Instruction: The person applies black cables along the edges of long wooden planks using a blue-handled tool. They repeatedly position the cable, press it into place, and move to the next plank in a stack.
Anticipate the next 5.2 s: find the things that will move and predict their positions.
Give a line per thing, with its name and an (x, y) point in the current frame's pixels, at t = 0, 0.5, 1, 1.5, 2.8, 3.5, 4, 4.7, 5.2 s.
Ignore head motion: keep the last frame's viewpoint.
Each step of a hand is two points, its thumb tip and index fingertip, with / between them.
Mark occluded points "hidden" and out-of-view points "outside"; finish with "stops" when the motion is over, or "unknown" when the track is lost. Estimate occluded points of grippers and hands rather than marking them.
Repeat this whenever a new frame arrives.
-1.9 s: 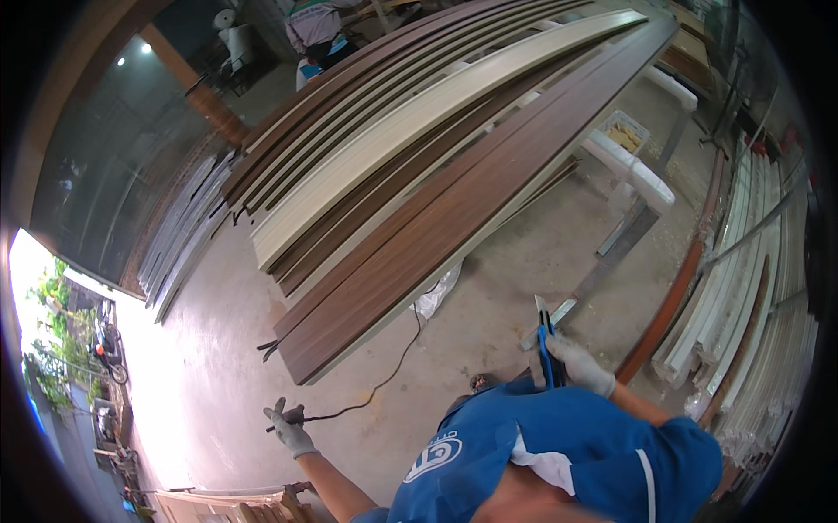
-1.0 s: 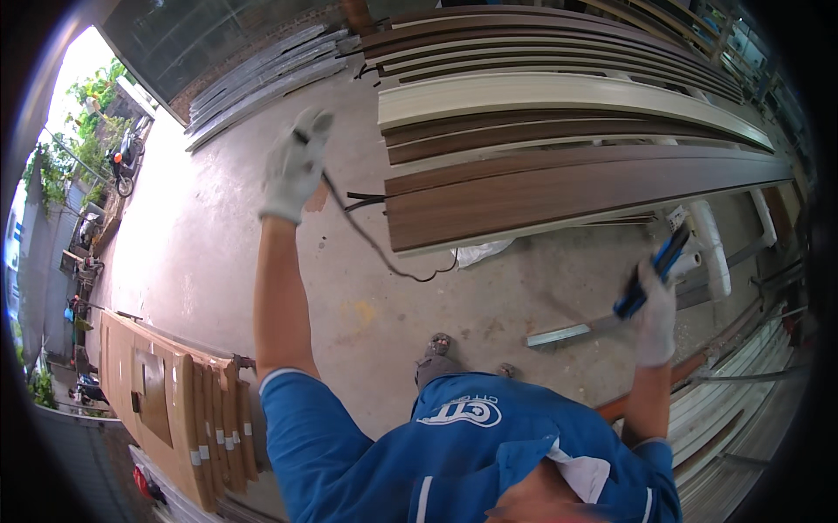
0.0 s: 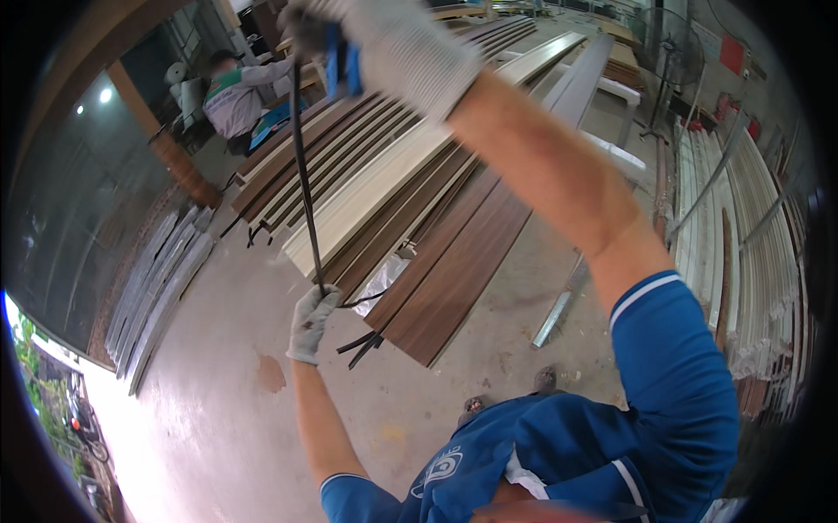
blue utility knife: (343, 59) (652, 50) (714, 76) (647, 107) (638, 165) (563, 70) (582, 67) (578, 64) (540, 52)
black rubber cable strip: (310, 222) (507, 82) (630, 53) (602, 111) (559, 102) stops
long brown plank with cream underside: (406, 160) (406, 160) (406, 160) (406, 160) (417, 153) (432, 152) (453, 136) (462, 132) (466, 160)
left hand: (336, 296)/(339, 294) (357, 168)/(361, 182) (547, 30)/(545, 39) (571, 83)/(567, 84) (321, 219)/(305, 218) (388, 165)/(371, 172) (394, 154)/(379, 163) (439, 131)/(428, 137) (453, 127)/(439, 133)

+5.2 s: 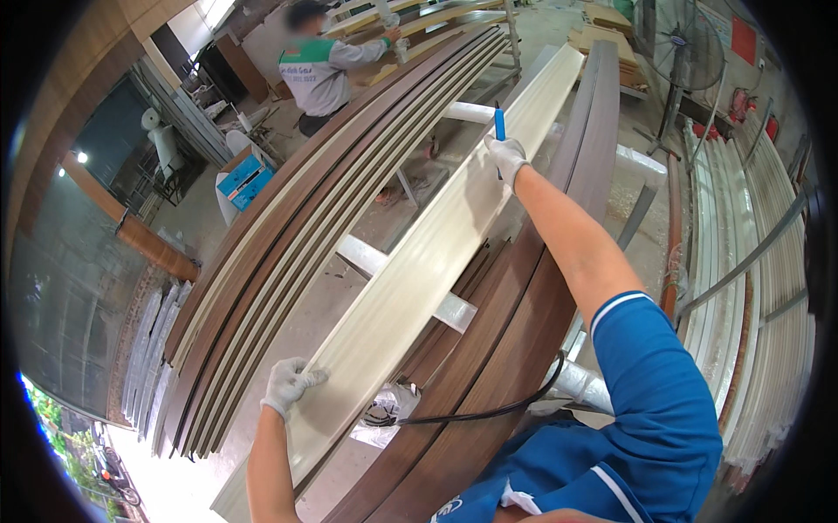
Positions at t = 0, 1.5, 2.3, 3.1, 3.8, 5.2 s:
blue utility knife: (500, 128) (546, 94) (712, 167) (673, 219) (670, 243) (592, 333)
black rubber cable strip: (484, 414) (484, 414) (484, 414) (484, 414) (484, 414) (469, 352)
long brown plank with cream underside: (412, 281) (445, 253) (642, 447) (609, 408) (585, 423) (456, 264)
left hand: (329, 375)/(316, 375) (288, 495)/(271, 481) outside outside outside outside
right hand: (485, 134)/(488, 148) (511, 91)/(515, 94) (691, 147)/(687, 150) (658, 215)/(658, 217) (658, 229)/(660, 238) (584, 371)/(577, 339)

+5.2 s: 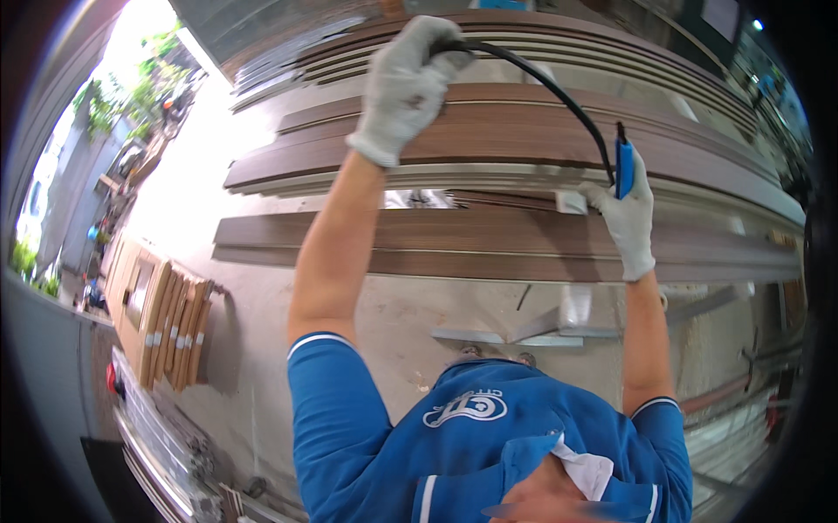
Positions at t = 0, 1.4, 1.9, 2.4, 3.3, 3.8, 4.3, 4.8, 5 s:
blue utility knife: (625, 163) (569, 79) (699, 286) (728, 403) (801, 343) (794, 326) (807, 308) (803, 298) (807, 289)
black rubber cable strip: (557, 92) (420, 191) (631, 265) (693, 284) (742, 316) (751, 304) (759, 287) (769, 283) (769, 283)
left hand: (457, 54)/(457, 41) (240, 210)/(244, 188) (621, 304)/(633, 256) (728, 288)/(732, 280) (785, 332)/(786, 328) (793, 316)/(794, 311) (789, 294)/(792, 290) (800, 288)/(802, 285) (797, 287)/(799, 283)
right hand: (599, 182)/(614, 161) (540, 102)/(552, 62) (675, 304)/(686, 289) (715, 411)/(723, 406) (796, 342)/(803, 335) (800, 319)/(791, 314) (809, 298)/(804, 296) (805, 290)/(799, 291) (806, 279)/(802, 282)

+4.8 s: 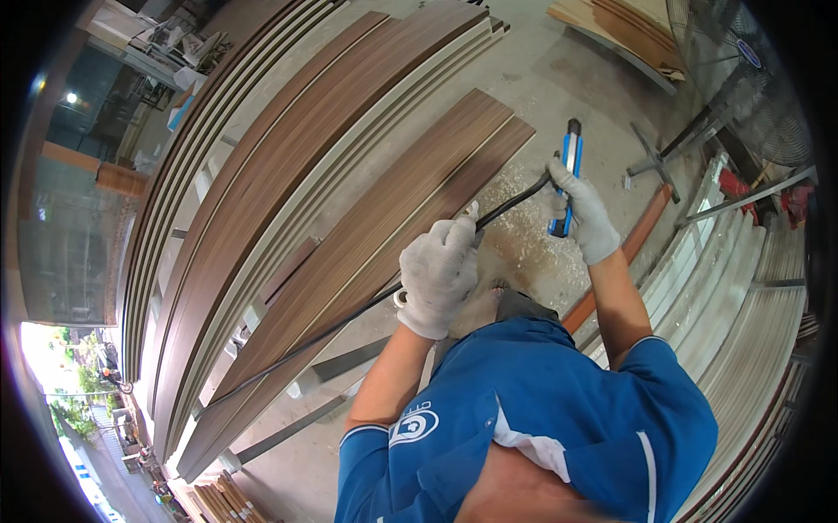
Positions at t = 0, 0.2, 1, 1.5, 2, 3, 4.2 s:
blue utility knife: (567, 178) (579, 132) (542, 104) (542, 109) (546, 110) (538, 117) (531, 114)
black rubber cable strip: (380, 298) (390, 286) (373, 259) (366, 263) (354, 277) (450, 176) (422, 204)
left hand: (474, 235)/(471, 226) (487, 214)/(485, 202) (453, 183)/(447, 184) (449, 185)/(432, 163) (447, 187)/(420, 151) (456, 174)/(437, 147) (491, 144)/(496, 112)
right hand: (560, 157)/(542, 173) (551, 124)/(551, 133) (512, 108)/(518, 109) (514, 110)/(516, 108) (519, 111)/(519, 108) (511, 114)/(512, 112) (521, 122)/(520, 115)

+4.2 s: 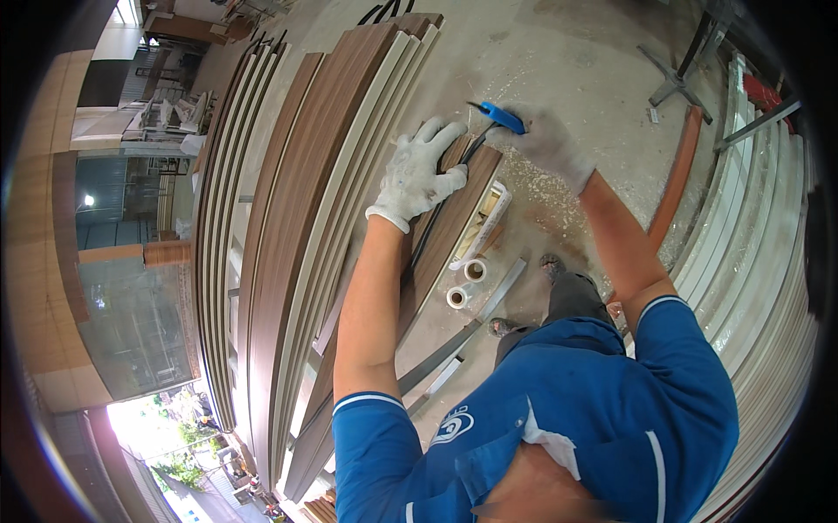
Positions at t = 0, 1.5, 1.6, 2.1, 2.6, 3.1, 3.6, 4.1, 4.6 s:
blue utility knife: (500, 118) (556, 113) (551, 121) (518, 180) (520, 265) (510, 164) (516, 156) (506, 116) (466, 198)
black rubber cable strip: (422, 246) (448, 192) (389, 307) (389, 307) (389, 307) (383, 325) (388, 372) (382, 354) (371, 381)
left hand: (461, 177)/(459, 132) (453, 150)/(425, 126) (478, 182)/(452, 153) (515, 239)/(504, 218) (498, 288)/(489, 254) (365, 359)/(358, 352) (370, 401)/(366, 394) (361, 403)/(353, 396) (355, 406)/(354, 398)
right hand: (490, 133)/(489, 122) (549, 89)/(535, 87) (559, 91)/(534, 87) (518, 192)/(529, 138) (514, 278)/(497, 244) (507, 179)/(515, 142) (507, 174)/(524, 146) (506, 130)/(522, 109) (463, 209)/(478, 194)

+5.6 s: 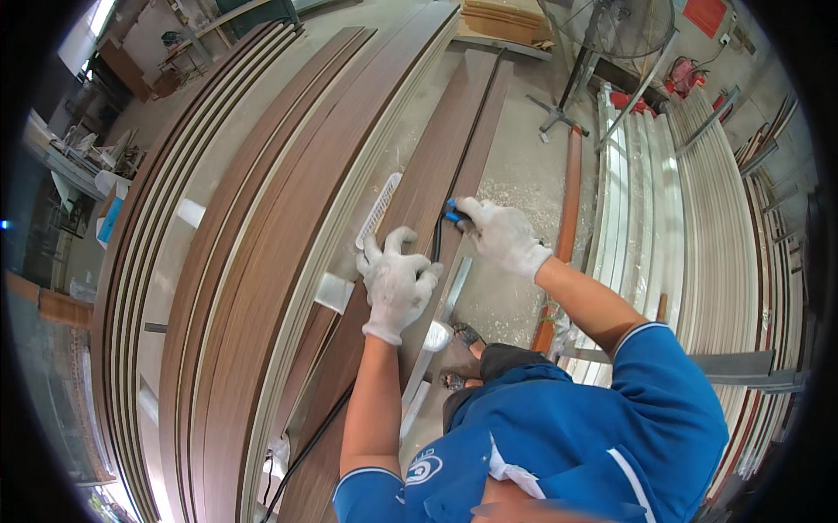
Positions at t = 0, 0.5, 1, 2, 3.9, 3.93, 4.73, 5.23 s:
blue utility knife: (454, 211) (502, 74) (500, 84) (454, 207) (357, 481) (358, 482) (356, 477) (357, 466)
black rubber cable strip: (436, 248) (439, 256) (442, 254) (397, 447) (335, 503) (332, 504) (325, 502) outside
left hand: (436, 272)/(426, 271) (442, 282)/(431, 283) (443, 278)/(431, 279) (369, 522)/(363, 516) outside outside outside outside
right hand: (466, 213)/(469, 199) (504, 79)/(510, 77) (501, 87)/(506, 84) (459, 211)/(467, 201) (366, 487)/(361, 477) (364, 487)/(359, 477) (361, 483)/(357, 472) (360, 474)/(366, 461)

